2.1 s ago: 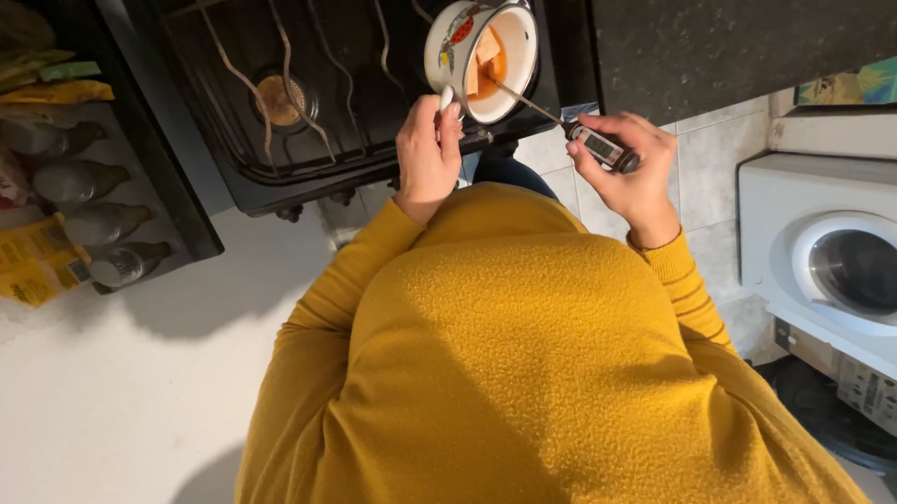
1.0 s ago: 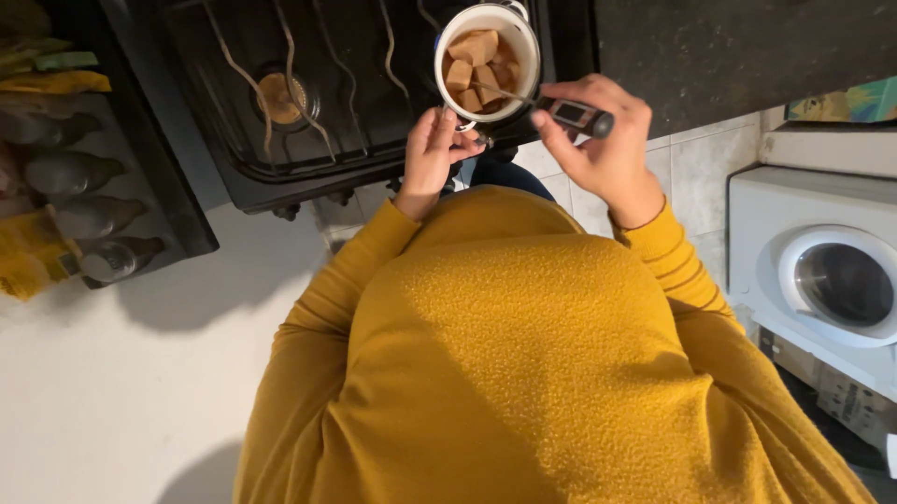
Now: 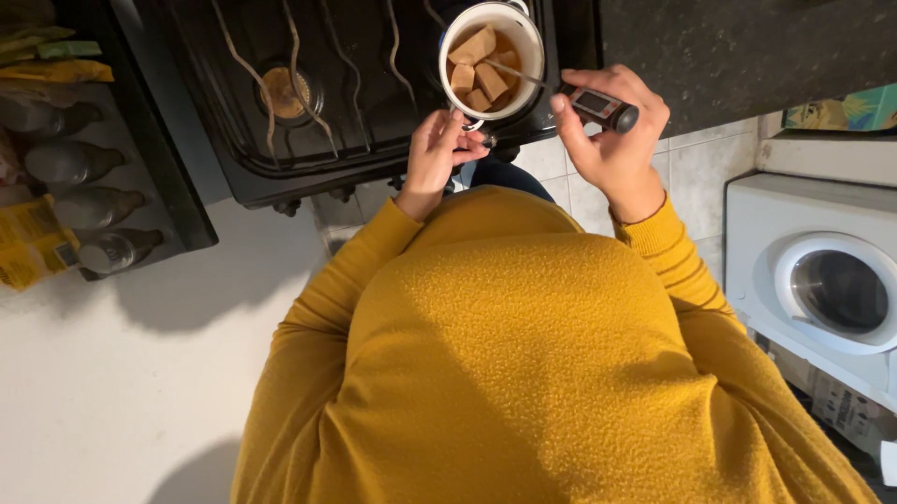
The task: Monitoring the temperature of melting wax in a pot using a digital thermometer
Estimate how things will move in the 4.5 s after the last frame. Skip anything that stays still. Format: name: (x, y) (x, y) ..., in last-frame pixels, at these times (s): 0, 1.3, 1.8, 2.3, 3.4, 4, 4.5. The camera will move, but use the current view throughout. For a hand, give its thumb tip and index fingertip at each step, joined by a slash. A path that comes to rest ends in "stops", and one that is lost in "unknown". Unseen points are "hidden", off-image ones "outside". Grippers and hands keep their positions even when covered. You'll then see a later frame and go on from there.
digital probe thermometer: (576, 98) (561, 47) (521, 65) (561, 45) (586, 36) (599, 32) (588, 45)
left hand: (458, 112)/(467, 125) (458, 113)/(466, 124) (460, 112)/(466, 125) (459, 112)/(468, 125) (459, 120)/(447, 139) (473, 69)/(479, 29) (579, 62)/(571, 33)
right hand: (555, 97)/(571, 84) (533, 45)/(553, 37) (495, 87)/(499, 49) (529, 45)/(552, 35) (572, 55)/(579, 19) (590, 46)/(603, 19) (583, 64)/(597, 25)

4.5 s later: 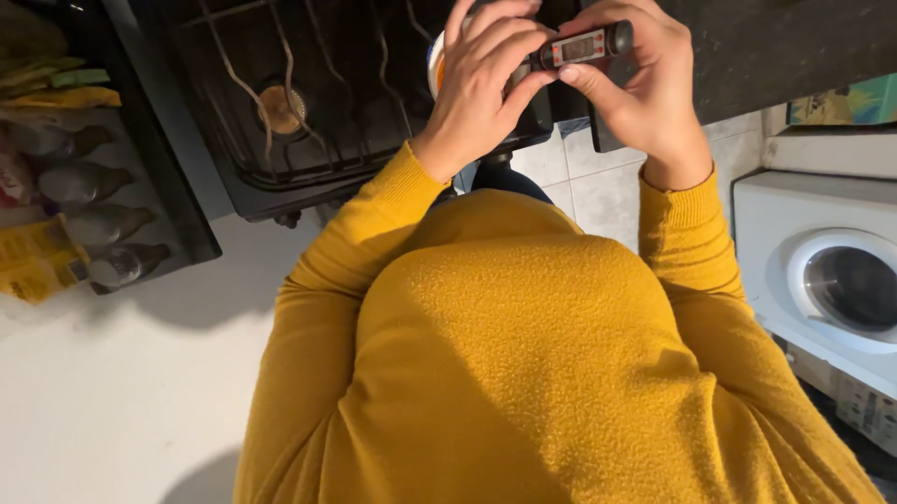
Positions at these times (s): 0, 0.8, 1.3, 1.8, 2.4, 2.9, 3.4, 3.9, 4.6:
white enamel pot with wax chunks: (440, 67) (440, 67) (440, 67) (440, 67) (463, 72) stops
digital probe thermometer: (563, 52) (555, 54) (557, 52) (568, 60) (555, 59) (573, 63) (575, 57) (582, 78) (556, 76)
left hand: (557, 68)/(548, 41) (565, 67)/(551, 42) (547, 62)/(542, 46) (412, 133)/(436, 146) (455, 132)/(463, 141) stops
right hand: (558, 70)/(571, 33) (583, 50)/(592, 13) (532, 78)/(548, 46) (547, 62)/(556, 46) (530, 56)/(546, 46) (551, 60)/(561, 53) (576, 41)/(576, 40) (566, 67)/(575, 68) (534, 74)/(546, 60)

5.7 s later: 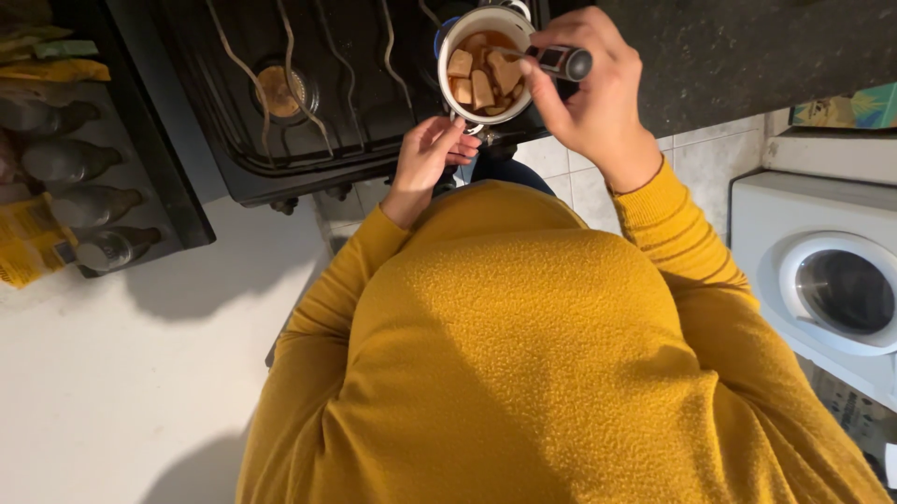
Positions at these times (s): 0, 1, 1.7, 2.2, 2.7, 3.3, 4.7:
digital probe thermometer: (548, 59) (585, 30) (571, 66) (565, 59) (541, 61) (544, 52) (582, 50)
right hand: (525, 58)/(538, 43) (570, 20)/(573, 18) (552, 63)/(565, 51) (543, 60)/(558, 42) (519, 67)/(532, 46) (518, 58)/(537, 52) (561, 49)/(578, 36)

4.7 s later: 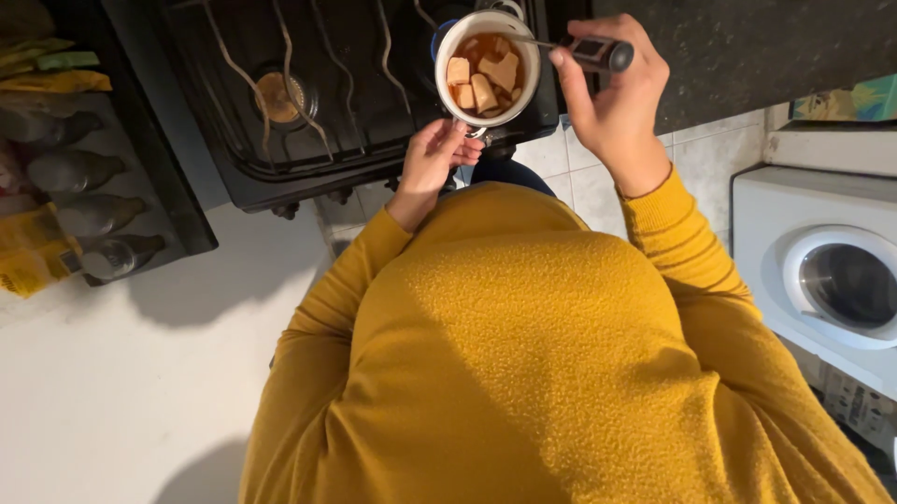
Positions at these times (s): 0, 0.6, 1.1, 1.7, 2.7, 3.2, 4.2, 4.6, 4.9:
digital probe thermometer: (577, 49) (567, 68) (550, 86) (545, 96) (545, 91) (554, 72) (554, 88) (541, 116) (514, 107)
left hand: (463, 124)/(470, 131) (463, 124)/(470, 133) (463, 124)/(469, 134) (463, 124)/(474, 131) (458, 124)/(468, 133) (453, 126)/(462, 134) (449, 116)/(459, 125) (446, 117)/(451, 127) (445, 115)/(449, 127)
right hand: (556, 48)/(573, 35) (545, 69)/(560, 76) (528, 93)/(541, 75) (522, 97)/(528, 89) (520, 107)/(528, 81) (525, 75)/(546, 64) (534, 82)/(550, 77) (519, 107)/(531, 102) (488, 105)/(503, 92)

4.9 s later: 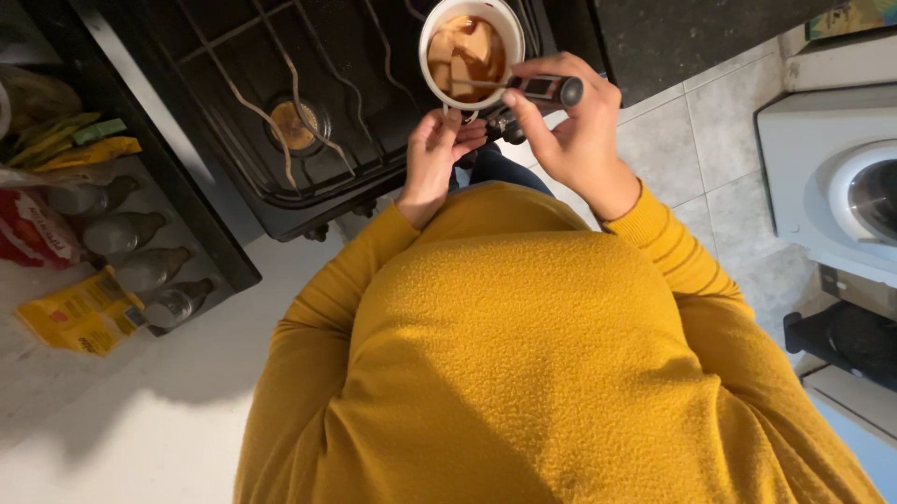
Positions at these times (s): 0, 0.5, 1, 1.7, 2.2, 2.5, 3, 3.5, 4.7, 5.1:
digital probe thermometer: (530, 87) (537, 59) (533, 71) (560, 69) (540, 80) (554, 74) (530, 62) (546, 27) (501, 33) (544, 32)
right hand: (504, 91)/(516, 75) (516, 60)/(525, 46) (515, 75)/(526, 56) (539, 69)/(552, 57) (517, 85)/(530, 66) (528, 79)/(540, 60) (510, 67)/(517, 49) (521, 42)/(531, 14) (471, 51)/(482, 22) (511, 51)/(526, 30)

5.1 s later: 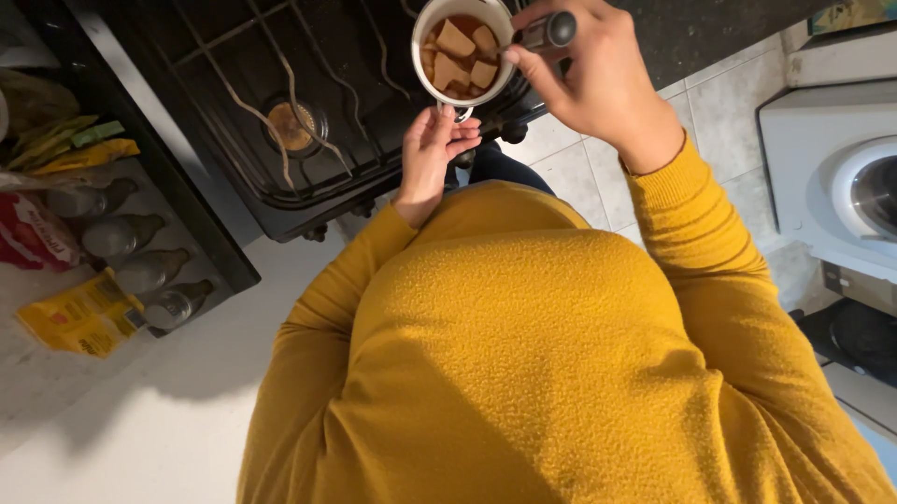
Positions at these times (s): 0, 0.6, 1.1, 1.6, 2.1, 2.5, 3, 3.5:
digital probe thermometer: (537, 34) (517, 44) (504, 59) (475, 27) (463, 20) (458, 11) (465, 7) (478, 8)
right hand: (504, 53)/(519, 31) (491, 54)/(504, 32) (481, 70)/(490, 45) (451, 51)/(466, 31) (438, 47)/(451, 23) (442, 34)/(456, 9) (450, 30)/(482, 25) (460, 27)/(482, 10)

